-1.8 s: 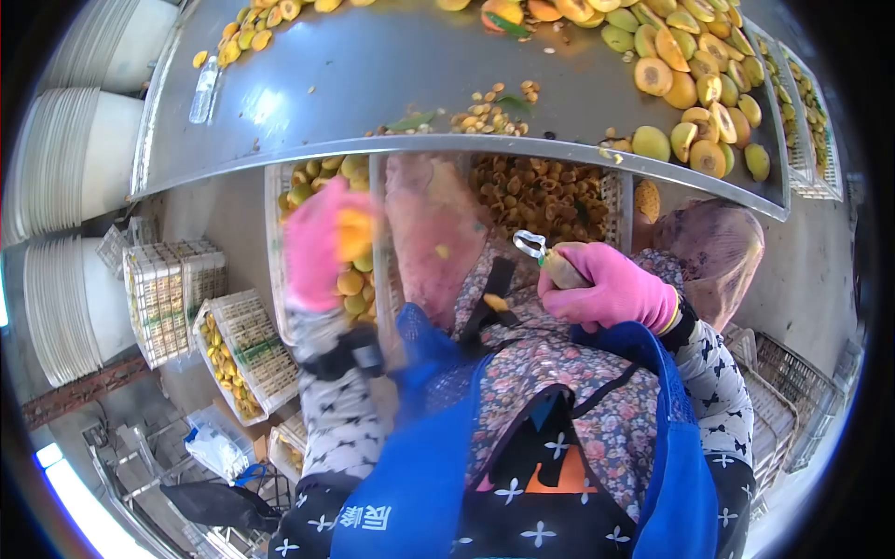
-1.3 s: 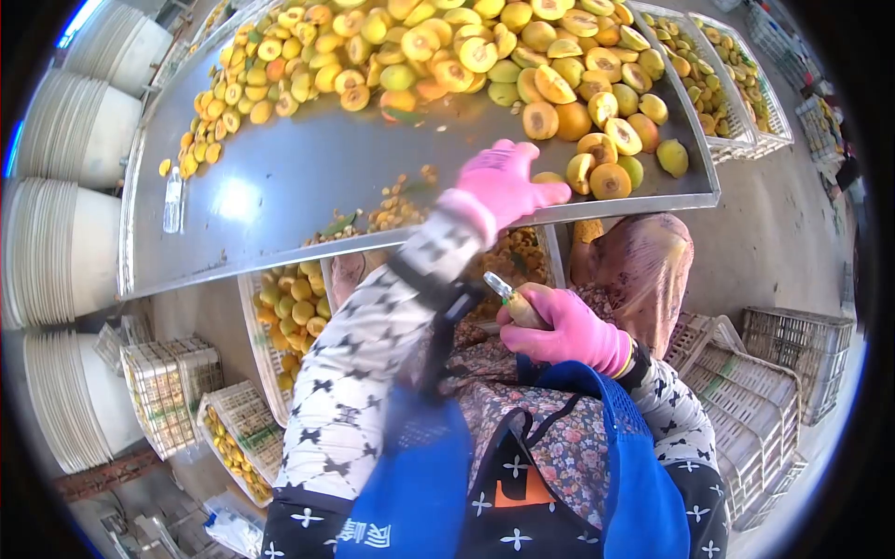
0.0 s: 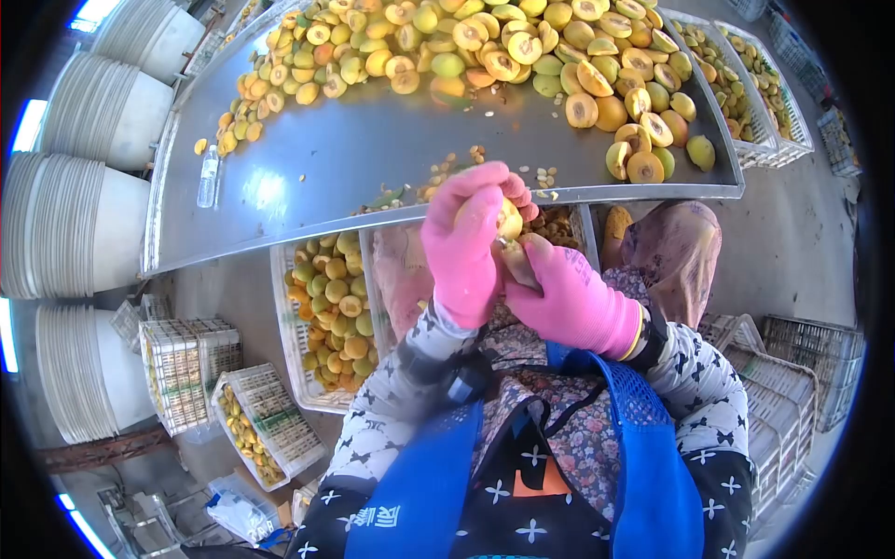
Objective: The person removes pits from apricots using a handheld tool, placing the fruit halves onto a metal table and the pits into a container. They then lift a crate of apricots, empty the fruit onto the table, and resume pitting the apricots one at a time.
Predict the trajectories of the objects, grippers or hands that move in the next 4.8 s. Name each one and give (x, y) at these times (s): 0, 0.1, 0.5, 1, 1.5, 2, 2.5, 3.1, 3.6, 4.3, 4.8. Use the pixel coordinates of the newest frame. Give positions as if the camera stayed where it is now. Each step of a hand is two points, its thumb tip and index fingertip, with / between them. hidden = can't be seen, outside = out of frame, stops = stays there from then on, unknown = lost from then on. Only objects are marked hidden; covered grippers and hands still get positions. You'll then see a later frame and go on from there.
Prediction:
metal pitting tool with wooden handle: (515, 260) (517, 259) (527, 270) (551, 259) (560, 206) (522, 220) (506, 264) (541, 293) (579, 216) (511, 205) (496, 253)
blushed yellow apricot half: (446, 88) (446, 88) (446, 88) (446, 88) (454, 115) (491, 219) (491, 225) (343, 293) hidden hidden hidden
yellow apricot half: (404, 82) (404, 82) (404, 82) (404, 82) (404, 82) (404, 82) (404, 82) (404, 82) (407, 80) (485, 192) (466, 216)
left hand: (486, 187)/(505, 174) (481, 178)/(508, 182) (513, 191)/(534, 216) (363, 123)/(360, 124) (431, 105)/(455, 90) (487, 198)/(494, 171) (467, 190)/(491, 194) (352, 242)/(359, 241) (418, 84)/(395, 82) (477, 171)/(478, 154) (432, 185)/(468, 183)
right hand: (510, 288)/(523, 273) (508, 295)/(518, 293) (522, 307)/(521, 308) (560, 279)/(570, 261) (556, 231)/(562, 207) (533, 240)/(538, 214) (497, 298)/(505, 293) (558, 305)/(566, 296) (586, 240)/(591, 223) (520, 238)/(524, 212) (497, 278)/(502, 255)

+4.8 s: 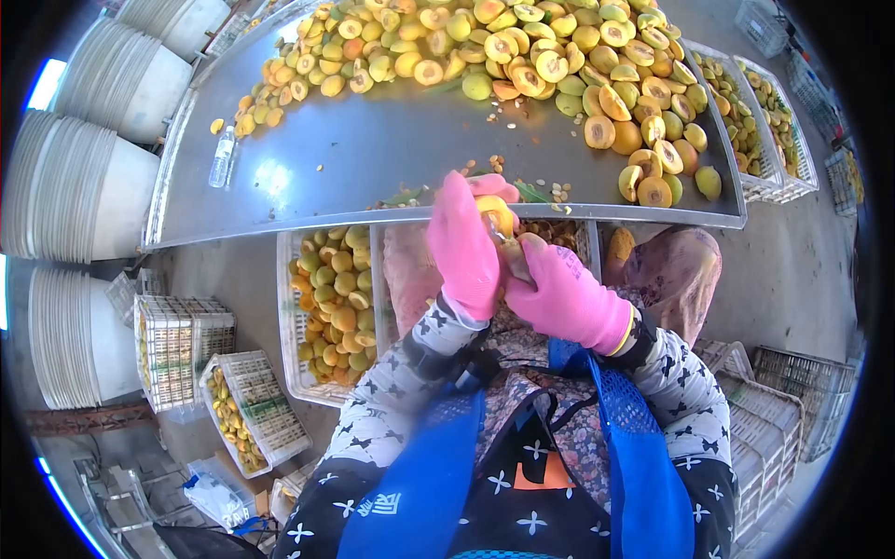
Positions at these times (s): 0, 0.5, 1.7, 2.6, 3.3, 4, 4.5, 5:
metal pitting tool with wooden handle: (513, 257) (527, 267) (563, 248) (525, 253) (486, 334) (499, 328) (512, 337) (536, 345)
yellow apricot half: (494, 218) (512, 228) hidden hidden hidden hidden hidden hidden
yellow apricot half: (361, 82) (361, 82) (405, 66) (497, 225) (470, 276) (491, 275) (507, 282) (505, 287)
left hand: (466, 185)/(496, 187) (492, 182)/(523, 210) (435, 77)/(433, 57) (494, 225)/(491, 176) (444, 294)/(473, 270) (449, 274)/(468, 251) (483, 282)/(500, 258) (489, 267)/(511, 256)
right hand: (511, 280)/(519, 259) (517, 302)/(520, 303) (569, 257)/(580, 246) (519, 278)/(536, 251) (490, 365)/(502, 360) (492, 355)/(501, 351) (498, 366)/(506, 368) (526, 375)/(521, 371)

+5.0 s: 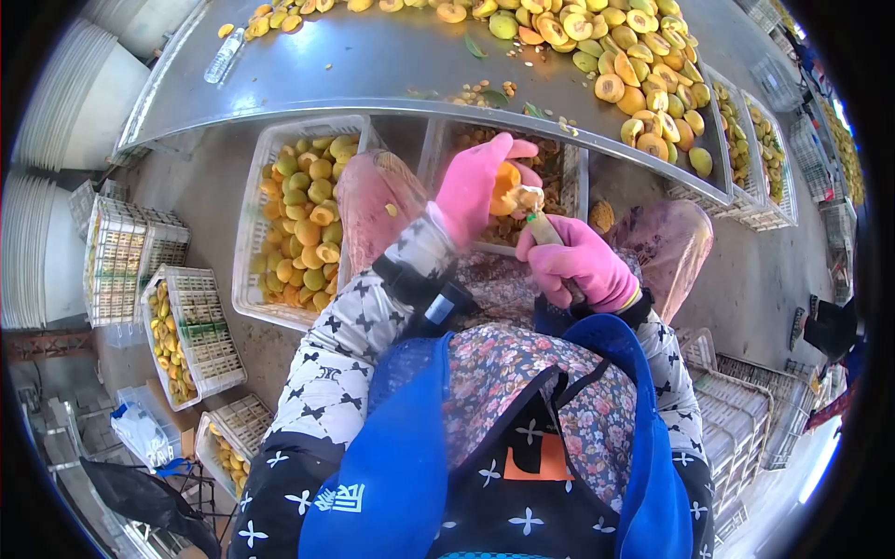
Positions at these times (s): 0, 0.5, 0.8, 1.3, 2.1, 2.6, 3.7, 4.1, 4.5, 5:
metal pitting tool with wooden handle: (544, 231) (571, 163) (552, 93) (564, 116) (549, 118) hidden hidden hidden hidden hidden
white crate of pitted apricot halves: (301, 224) (301, 224) (299, 217) (302, 257) (294, 228) stops
off-white plastic apricot crate: (238, 444) (238, 444) (238, 444) (238, 444) (238, 444) (238, 444) (228, 479) (264, 479) (260, 481) (300, 485)
left hand: (506, 141)/(524, 145) (310, 223)/(287, 217) (350, 253)/(342, 254) (354, 301)/(345, 291) (294, 428)/(276, 425) (313, 519)/(314, 514) (280, 545)/(295, 548) (275, 544)/(278, 542) (255, 541)/(267, 538) (287, 550)/(299, 546)
right hand: (535, 255)/(526, 256) (566, 182)/(573, 159) (566, 105)/(565, 80) (587, 114)/(589, 104) (572, 117)/(575, 107) (582, 109)/(588, 92) (175, 424)/(169, 413) (219, 423)/(219, 413) (226, 436)/(231, 428) (249, 426)/(254, 417)

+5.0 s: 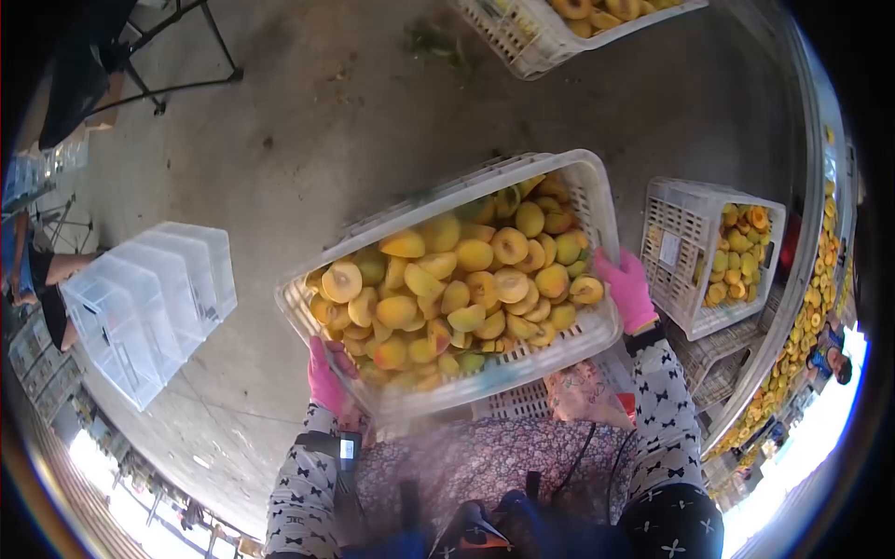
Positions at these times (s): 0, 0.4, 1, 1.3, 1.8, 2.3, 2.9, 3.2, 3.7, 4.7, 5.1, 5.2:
off-white plastic apricot crate: (454, 289) (459, 295) (584, 454) (640, 443) (715, 411) (727, 345) (693, 354) (663, 326) (760, 348) (756, 319) (720, 308) (719, 309)
left hand: (311, 335)/(339, 345) (295, 354)/(323, 366) unknown
right hand: (602, 260)/(603, 255) (638, 264)/(634, 259) (745, 546)/(736, 543) unknown

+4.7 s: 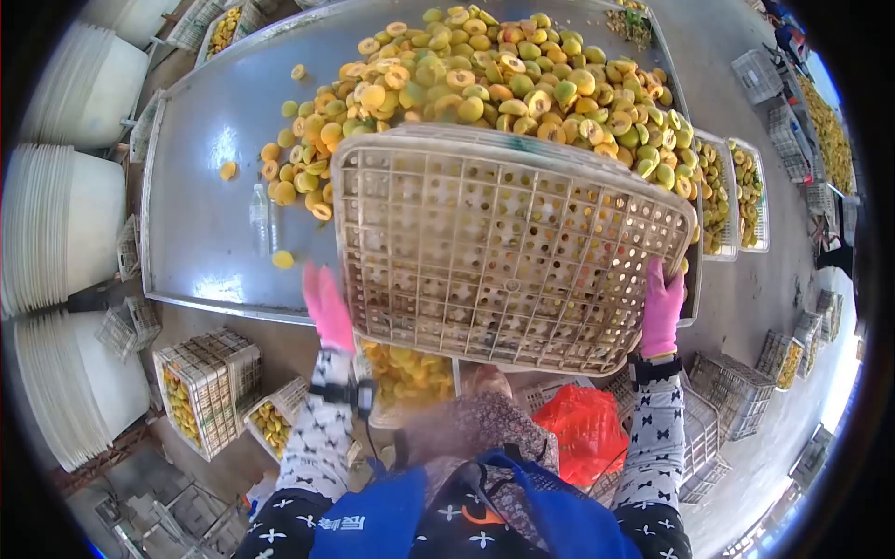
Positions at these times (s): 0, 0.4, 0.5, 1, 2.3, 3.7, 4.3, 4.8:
off-white plastic apricot crate: (506, 252) (476, 209) (476, 193) (499, 141) (490, 164) hidden outside outside
left hand: (362, 263)/(361, 257) (424, 335)/(418, 322) (427, 333)/(420, 320) (417, 259)/(409, 239) (232, 166)/(240, 152) (381, 515)/(382, 495) outside outside
right hand: (656, 260)/(657, 259) (632, 312)/(661, 298) (638, 298)/(661, 286) (636, 201)/(654, 198) (749, 198)/(744, 155) unknown

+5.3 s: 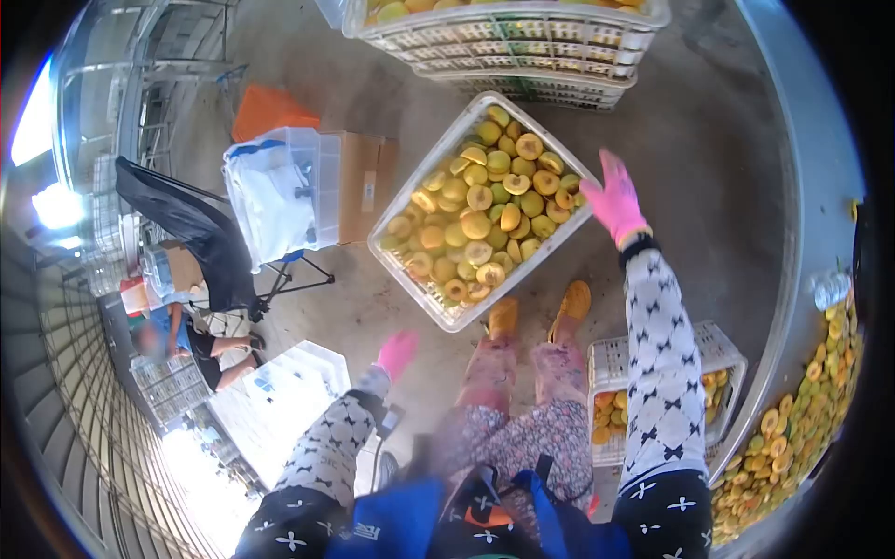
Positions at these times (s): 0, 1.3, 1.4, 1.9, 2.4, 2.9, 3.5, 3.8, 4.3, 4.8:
white plastic apricot crate: (484, 210) (471, 301) (468, 314) (544, 311) (584, 335) (668, 348) (713, 375) (724, 368) (706, 352) (748, 355)
left hand: (413, 337)/(413, 331) (363, 297)/(375, 310) (357, 304)/(371, 318) (352, 279)/(370, 297) (414, 259)/(424, 281) (613, 219)/(600, 241) (743, 274)/(730, 278) (760, 295)/(750, 295) (736, 258)/(729, 262) (757, 299)/(745, 308)
right hand: (589, 180)/(601, 158) (581, 267)/(588, 287) (592, 295)/(597, 311) (671, 353)/(665, 362) (677, 407)/(667, 408) (703, 455)/(691, 454) (720, 457)/(714, 455) (716, 441)/(711, 440) (669, 458)/(668, 443) (715, 453)/(716, 436)

